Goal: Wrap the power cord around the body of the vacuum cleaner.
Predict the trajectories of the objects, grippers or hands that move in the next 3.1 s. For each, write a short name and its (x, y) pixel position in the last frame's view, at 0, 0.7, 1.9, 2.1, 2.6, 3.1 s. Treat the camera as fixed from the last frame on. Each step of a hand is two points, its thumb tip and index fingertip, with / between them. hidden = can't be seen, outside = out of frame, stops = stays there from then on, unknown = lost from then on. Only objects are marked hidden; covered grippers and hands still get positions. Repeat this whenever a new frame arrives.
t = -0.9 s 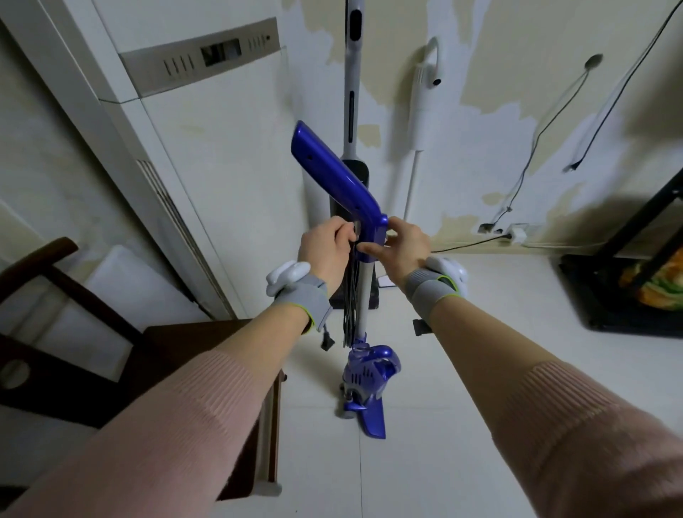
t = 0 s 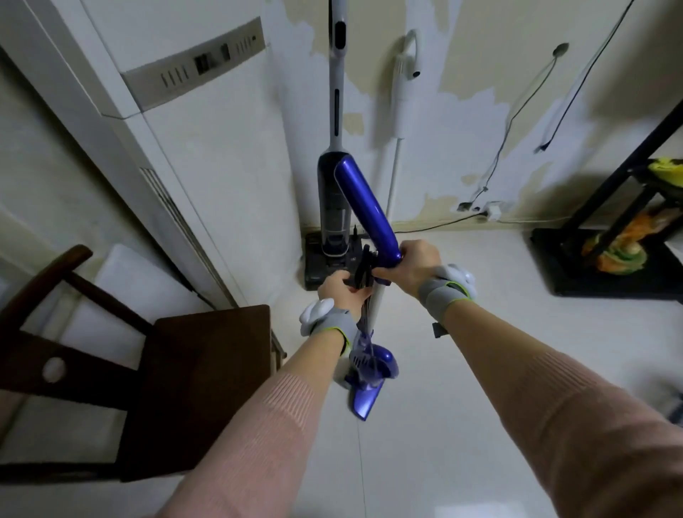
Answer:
blue corded stick vacuum cleaner: (375, 301) (444, 238) (526, 104) (520, 101) (508, 99) (519, 84)
left hand: (373, 287)/(361, 288) (433, 223)/(422, 224) (507, 95)/(509, 100) (501, 95)/(506, 100) (494, 92)/(496, 95) (489, 77)/(479, 81)
right hand: (374, 272)/(388, 265) (444, 183)/(461, 183) (530, 51)/(535, 62) (522, 56)/(526, 66) (510, 60)/(516, 70) (523, 50)/(525, 62)

